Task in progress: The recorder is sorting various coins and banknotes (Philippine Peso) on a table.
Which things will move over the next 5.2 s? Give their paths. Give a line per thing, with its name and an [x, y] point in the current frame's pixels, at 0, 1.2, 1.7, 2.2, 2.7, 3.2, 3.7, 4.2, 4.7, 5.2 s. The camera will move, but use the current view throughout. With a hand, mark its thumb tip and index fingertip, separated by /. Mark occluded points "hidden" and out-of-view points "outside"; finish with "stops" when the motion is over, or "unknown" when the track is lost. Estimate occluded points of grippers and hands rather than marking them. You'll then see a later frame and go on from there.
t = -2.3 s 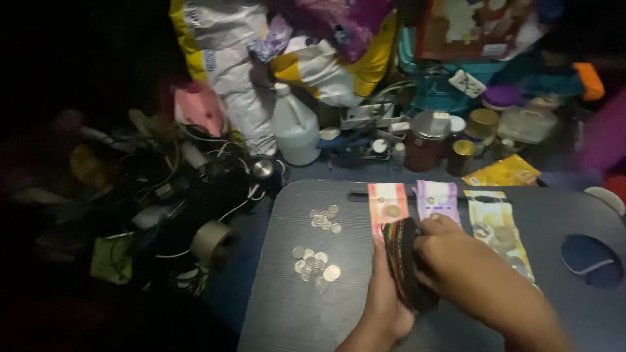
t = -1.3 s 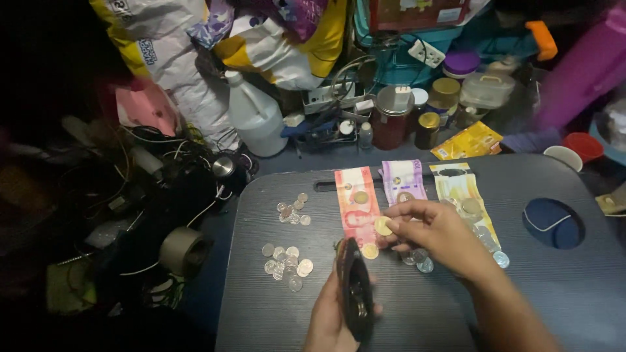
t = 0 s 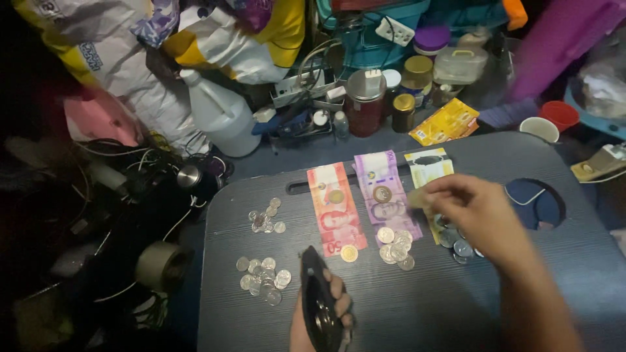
black striped coin purse: [319, 303] [354, 308] [350, 307] [341, 305] [335, 299] [324, 298] [330, 305] [328, 302] [321, 299] [310, 296]
gold coin: [418, 198] [318, 235] [324, 218] [319, 229] stops
silver coin: hidden hidden hidden hidden hidden hidden hidden [347, 293] [361, 262] [405, 228]
left hand: [308, 279]/[328, 279] [335, 277]/[361, 276] [332, 275]/[358, 277] [322, 275]/[342, 268] [305, 281]/[337, 259] [298, 281]/[323, 262] [302, 279]/[322, 261] [306, 280]/[325, 259] [300, 282]/[313, 262] [290, 278]/[312, 257]
right hand: [434, 199]/[430, 190] [318, 229]/[319, 225] [328, 206]/[328, 204] [354, 199]/[353, 181] [342, 307]/[343, 294] [335, 310]/[337, 298] [347, 309]/[345, 299] [362, 281]/[347, 285] [378, 260]/[362, 258] [415, 237]/[412, 219]

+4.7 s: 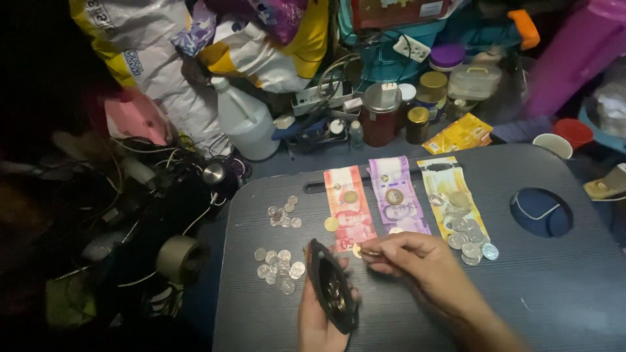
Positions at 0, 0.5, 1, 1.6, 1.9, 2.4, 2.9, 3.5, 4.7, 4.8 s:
black striped coin purse: [331, 287] [320, 284] [324, 283] [322, 286] [322, 285] [309, 287] [310, 289] [313, 285] [322, 284] [322, 283]
dull gold coin: [458, 198] [458, 198] [458, 198] [458, 198] [461, 193] hidden hidden [331, 223] stops
silver coin: [371, 251] [414, 223] [410, 221] [493, 183] hidden hidden hidden [449, 183] [465, 195] [465, 195]
left hand: [312, 270]/[324, 253] [302, 266]/[323, 248] [306, 266]/[327, 249] [301, 263]/[325, 250] [302, 262]/[324, 248] [300, 268]/[315, 247] [297, 273]/[312, 249] [301, 268]/[316, 245] [310, 256]/[331, 245] [311, 258]/[339, 242]
right hand: [386, 249]/[371, 248] [423, 232]/[421, 215] [422, 228]/[417, 217] [498, 177]/[500, 169] [460, 191]/[467, 185] [455, 187]/[471, 190] [326, 217]/[338, 216] [450, 175]/[450, 174] [333, 308]/[334, 297] [331, 289]/[332, 276]

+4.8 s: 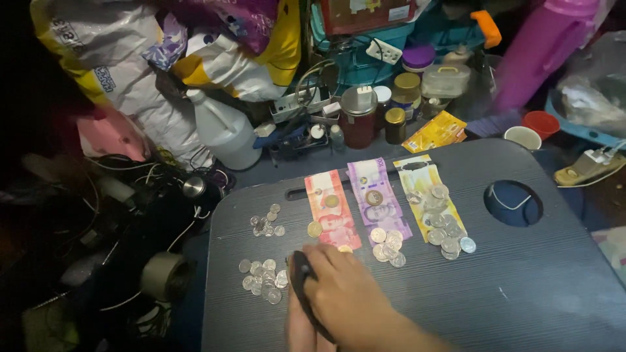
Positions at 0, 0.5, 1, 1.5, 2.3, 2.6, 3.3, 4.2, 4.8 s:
black striped coin purse: [305, 291] [314, 297] [335, 303] [328, 296] [314, 294] [313, 297] [339, 307] [333, 300] [339, 297]
left hand: [294, 267]/[320, 250] [284, 287]/[311, 262] [301, 279]/[323, 256] [292, 278]/[313, 251] [293, 277]/[309, 257] [293, 278]/[311, 259] [315, 277]/[348, 271] [298, 283]/[320, 266] [311, 277]/[331, 261]
right hand: [312, 297]/[313, 284] [316, 302]/[309, 287] [344, 298]/[339, 285] [322, 303]/[312, 287] [361, 241]/[351, 243] [362, 240]/[351, 243] [274, 227]/[271, 221] [336, 305]/[333, 289] [339, 298]/[333, 282]

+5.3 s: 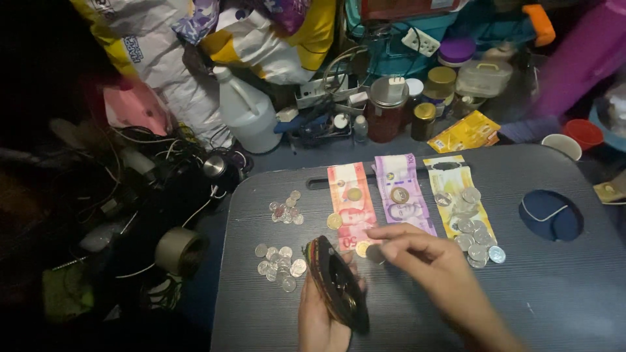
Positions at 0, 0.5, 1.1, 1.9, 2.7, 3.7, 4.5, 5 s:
black striped coin purse: [336, 285] [332, 284] [329, 282] [330, 282] [346, 285] [339, 284] [345, 285] [365, 298]
silver coin: [376, 253] [385, 241] [390, 234] [457, 204] [503, 235] hidden hidden hidden
left hand: [309, 266]/[335, 253] [310, 268]/[329, 253] [304, 267]/[326, 249] [307, 265]/[330, 249] [326, 261]/[349, 246] [319, 264]/[344, 245] [317, 268]/[343, 252] [336, 269]/[359, 258]
right hand: [391, 251]/[382, 258] [403, 238]/[392, 242] [409, 232]/[397, 237] [473, 208]/[467, 200] [512, 234]/[512, 231] [498, 240]/[504, 235] [354, 292]/[354, 278] [376, 304]/[366, 276]

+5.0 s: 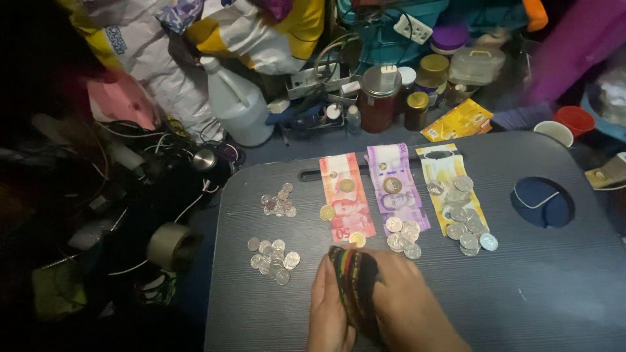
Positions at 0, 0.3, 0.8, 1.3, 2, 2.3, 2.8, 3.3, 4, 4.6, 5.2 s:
black striped coin purse: [356, 289] [351, 291] [350, 288] [330, 286] [326, 283] [326, 282] [324, 280] [324, 281] [323, 281] [334, 285] [342, 295]
silver coin: hidden hidden hidden [377, 247] [375, 230] [375, 231] [375, 229] [378, 231] [407, 247] hidden hidden
left hand: [326, 262]/[349, 250] [322, 263]/[343, 247] [318, 260]/[340, 249] [310, 261]/[330, 247] [307, 263]/[325, 248] [305, 261]/[325, 248] [305, 263]/[323, 246] [307, 262]/[323, 247] [305, 263]/[322, 247] [317, 262]/[333, 249] [322, 259]/[349, 255]
right hand: [367, 295]/[356, 267] [362, 291]/[350, 264] [368, 299]/[353, 276] [388, 241]/[384, 240] [389, 231]/[378, 220] [390, 230]/[378, 221] [389, 231]/[378, 220] [391, 228]/[378, 221] [450, 197]/[363, 214] [368, 234]/[354, 223] [281, 221]/[271, 217]

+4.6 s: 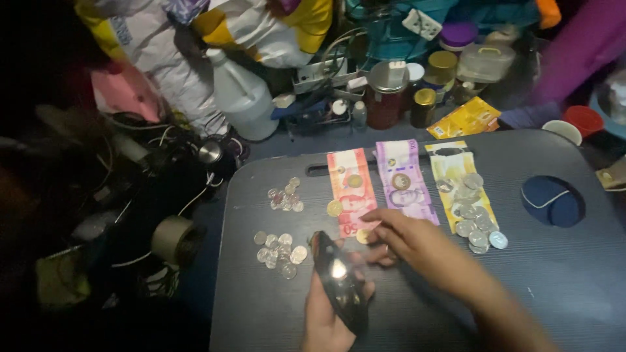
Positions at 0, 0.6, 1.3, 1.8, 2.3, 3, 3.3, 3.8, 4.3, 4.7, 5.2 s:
black striped coin purse: [339, 282] [349, 292] [345, 282] [340, 282] [353, 281] [341, 274] [336, 277] [332, 277] [332, 276] [336, 278] [338, 281]
silver coin: hidden hidden hidden hidden hidden hidden hidden [384, 230] [387, 228] [434, 233] [494, 238]
left hand: [323, 259]/[339, 246] [328, 256]/[355, 252] [322, 256]/[350, 248] [320, 254]/[350, 249] [328, 254]/[352, 242] [365, 298]/[341, 241] [312, 258]/[334, 247] [308, 258]/[331, 245] [312, 258]/[332, 246] [315, 252]/[339, 244] [318, 256]/[342, 246]
right hand: [376, 230]/[362, 219] [288, 217]/[278, 213] [531, 211]/[529, 210] [501, 247]/[512, 247] [434, 267]/[437, 256] [346, 287]/[347, 269] [374, 258]/[360, 253] [397, 229]/[380, 218] [402, 227]/[384, 216] [480, 231]/[480, 232] [498, 237]/[501, 233]

